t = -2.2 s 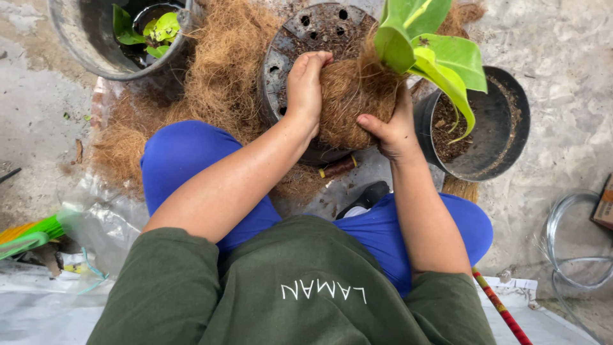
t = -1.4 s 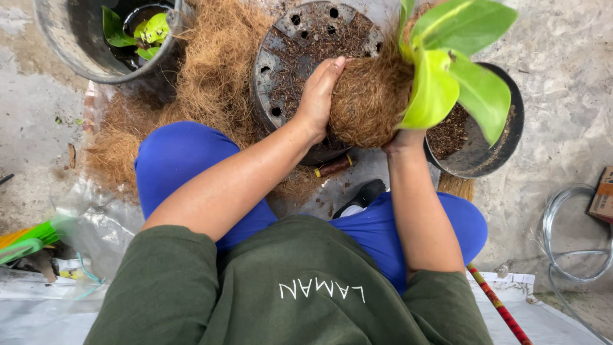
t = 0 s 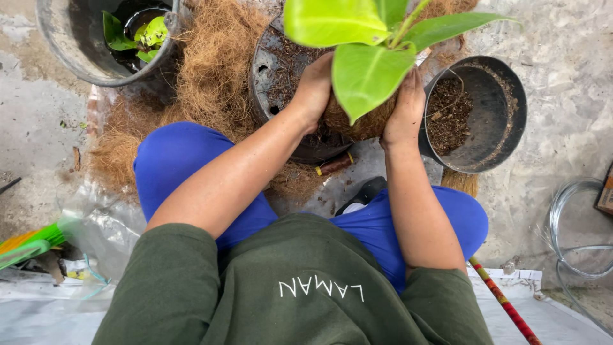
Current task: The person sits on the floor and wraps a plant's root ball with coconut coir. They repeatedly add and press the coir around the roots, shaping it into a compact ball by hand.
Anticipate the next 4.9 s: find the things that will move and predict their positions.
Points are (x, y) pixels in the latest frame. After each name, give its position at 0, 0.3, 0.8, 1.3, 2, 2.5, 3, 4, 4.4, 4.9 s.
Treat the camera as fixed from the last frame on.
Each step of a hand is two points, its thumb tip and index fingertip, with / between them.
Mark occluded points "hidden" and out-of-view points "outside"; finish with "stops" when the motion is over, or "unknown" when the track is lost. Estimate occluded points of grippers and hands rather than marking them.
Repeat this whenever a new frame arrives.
leafy plant with coir-wrapped root ball: (362, 101) (370, 91) (361, 99) (361, 86) (367, 86) (365, 86) (373, 81) (369, 82) (366, 81) (361, 74)
left hand: (347, 67)/(347, 52) (352, 63)/(346, 49) (337, 58)/(348, 61) (330, 43)/(342, 39) (353, 58)/(341, 41) (347, 50)/(343, 40) (377, 93)/(353, 33) (370, 93)/(347, 36) (361, 73)/(343, 32) (346, 62)/(336, 25)
right hand: (409, 74)/(398, 56) (440, 71)/(413, 49) (411, 71)/(389, 57) (428, 56)/(396, 44) (416, 64)/(391, 53) (415, 71)/(400, 53) (422, 69)/(406, 52) (379, 84)/(401, 53) (359, 105)/(404, 51) (405, 78)/(417, 41)

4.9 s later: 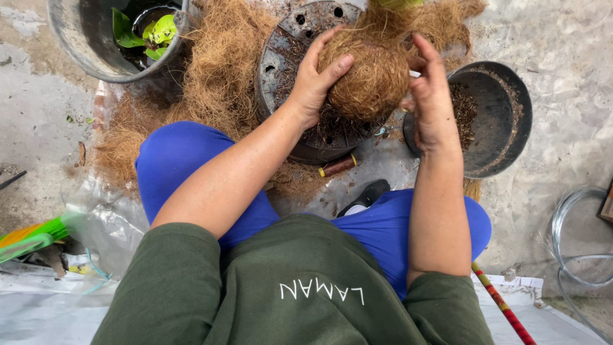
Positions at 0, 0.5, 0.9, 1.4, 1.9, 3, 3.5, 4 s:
leafy plant with coir-wrapped root ball: (367, 77) (376, 97) (374, 94) (367, 99) (371, 99) (341, 107) (352, 86) (353, 97)
left hand: (352, 64)/(343, 28) (347, 54)/(349, 45) (344, 47)/(359, 53) (343, 42)/(351, 55) (363, 55)/(361, 58) (324, 53)/(340, 60) (327, 41)/(344, 48) (318, 51)/(336, 58)
right hand: (411, 82)/(424, 45) (435, 80)/(417, 56) (461, 62)/(430, 32) (431, 73)/(401, 54) (427, 75)/(408, 58) (397, 71)/(369, 64) (421, 56)/(400, 37) (403, 70)/(380, 54)

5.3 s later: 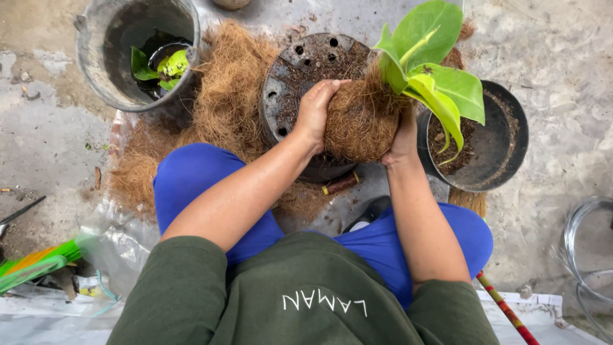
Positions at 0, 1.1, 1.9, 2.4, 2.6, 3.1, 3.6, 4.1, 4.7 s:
leafy plant with coir-wrapped root ball: (361, 121) (365, 119) (365, 122) (351, 121) (354, 118) (359, 117) (371, 101) (362, 108) (352, 102)
left hand: (337, 82)/(350, 82) (326, 77)/(345, 80) (330, 79)/(345, 91) (320, 77)/(347, 84) (327, 87)/(327, 85) (317, 79)/(338, 87) (329, 73)/(341, 64) (319, 74)/(334, 68) (309, 61)/(327, 67)
right hand: (407, 93)/(385, 79) (409, 90)/(386, 74) (438, 95)/(411, 75) (397, 96)/(392, 79) (388, 100)/(387, 87) (409, 90)/(384, 80) (414, 91)/(390, 75) (412, 91)/(386, 75) (346, 133)/(391, 73)

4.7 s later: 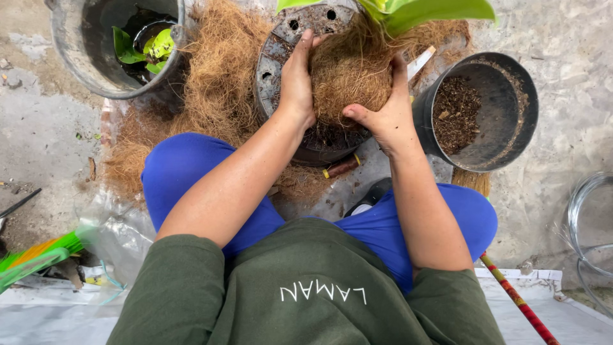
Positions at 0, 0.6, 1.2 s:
left hand: (305, 35)/(325, 41) (363, 93)/(337, 32) (361, 90)/(339, 39)
right hand: (346, 113)/(393, 46) (371, 82)/(403, 49) (371, 81)/(400, 50)

